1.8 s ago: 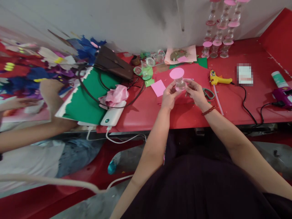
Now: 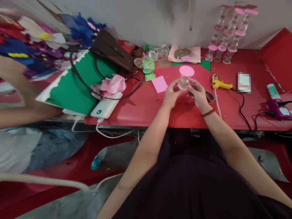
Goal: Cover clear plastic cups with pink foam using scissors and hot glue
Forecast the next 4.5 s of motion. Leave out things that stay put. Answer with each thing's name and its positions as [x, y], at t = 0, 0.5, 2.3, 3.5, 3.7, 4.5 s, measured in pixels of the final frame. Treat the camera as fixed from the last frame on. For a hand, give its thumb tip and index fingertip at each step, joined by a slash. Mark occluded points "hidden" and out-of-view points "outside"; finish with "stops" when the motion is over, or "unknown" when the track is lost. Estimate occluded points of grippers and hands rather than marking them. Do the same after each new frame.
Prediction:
clear hourglass cup with pink foam top: [185, 77] [183, 80] [183, 81] [182, 84] [181, 83] [170, 80]
green-handled scissors: [209, 96] [209, 96] [209, 96] [209, 96] [209, 96] [195, 79]
left hand: [186, 89]/[182, 79] [175, 79]/[181, 81] [187, 89]/[183, 83] [187, 89]/[182, 83] [187, 90]/[182, 83] [180, 83]/[174, 79]
right hand: [186, 84]/[187, 81] [184, 85]/[184, 82] [186, 83]/[188, 89] [186, 82]/[188, 91] [188, 83]/[188, 92] [189, 91]/[193, 83]

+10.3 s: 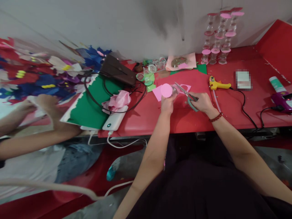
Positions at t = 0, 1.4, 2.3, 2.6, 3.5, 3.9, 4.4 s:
clear hourglass cup with pink foam top: [169, 91] [185, 88] [188, 92] [185, 91] [203, 52] [208, 42] [208, 42]
green-handled scissors: [188, 95] [200, 96] stops
left hand: [178, 93]/[170, 86] [188, 101]/[186, 92] unknown
right hand: [186, 101]/[189, 102] [194, 94]/[189, 96] [189, 88]/[192, 94] [194, 82]/[193, 91] [187, 104]/[186, 108] [187, 105]/[185, 108] [188, 102]/[188, 106]

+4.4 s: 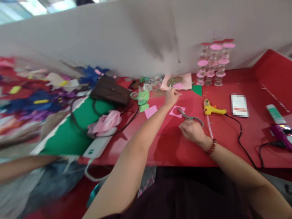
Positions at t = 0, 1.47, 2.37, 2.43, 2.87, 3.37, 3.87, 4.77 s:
clear cup with green foam rim: [143, 97] [158, 102] [175, 114] [175, 114] [173, 114] [174, 118] [173, 117] [169, 117]
left hand: [180, 94]/[181, 91] [165, 104]/[161, 97] [171, 108]/[175, 111] [172, 108]/[175, 111] [167, 106]/[174, 108] [173, 109]/[175, 109] [171, 108]/[173, 105] [167, 109]/[167, 115]
right hand: [182, 127]/[182, 130] [176, 115]/[175, 108] [174, 117]/[172, 110] [174, 118]/[173, 110] [176, 113]/[176, 116] [172, 117]/[176, 122] [172, 117]/[175, 121] [169, 117]/[174, 120]

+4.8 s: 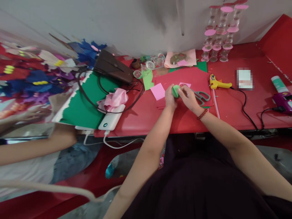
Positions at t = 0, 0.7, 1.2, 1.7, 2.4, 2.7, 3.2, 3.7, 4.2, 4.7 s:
clear cup with green foam rim: [176, 91] [178, 93] [180, 93] [178, 93] [181, 93] [181, 94] [176, 92] [180, 88] [183, 93] [182, 93]
left hand: [172, 84]/[173, 89] [176, 86]/[178, 89] [177, 87]/[175, 93] [173, 83]/[176, 89] [188, 88]/[185, 89] [181, 86]/[185, 91] [171, 80]/[177, 85] [175, 82]/[180, 79] [184, 85]/[186, 92] [180, 86]/[185, 90]
right hand: [176, 89]/[180, 94] [177, 95]/[177, 89] [180, 93]/[179, 93] [183, 85]/[182, 90] unknown

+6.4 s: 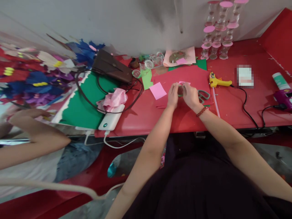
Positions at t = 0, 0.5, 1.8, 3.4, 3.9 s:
clear cup with green foam rim: [180, 91] [180, 89] [167, 87] [173, 86] [179, 86]
yellow hot glue gun: [218, 82] [218, 82] [218, 82] [216, 80] [205, 71]
left hand: [176, 82]/[179, 88] [173, 83]/[177, 88] [166, 84]/[166, 78] [164, 80]/[171, 78] [172, 82]/[177, 79]
right hand: [183, 87]/[181, 88] [183, 88]/[181, 88] [162, 157]/[159, 161] [224, 84]/[222, 76] [197, 78]/[199, 81]

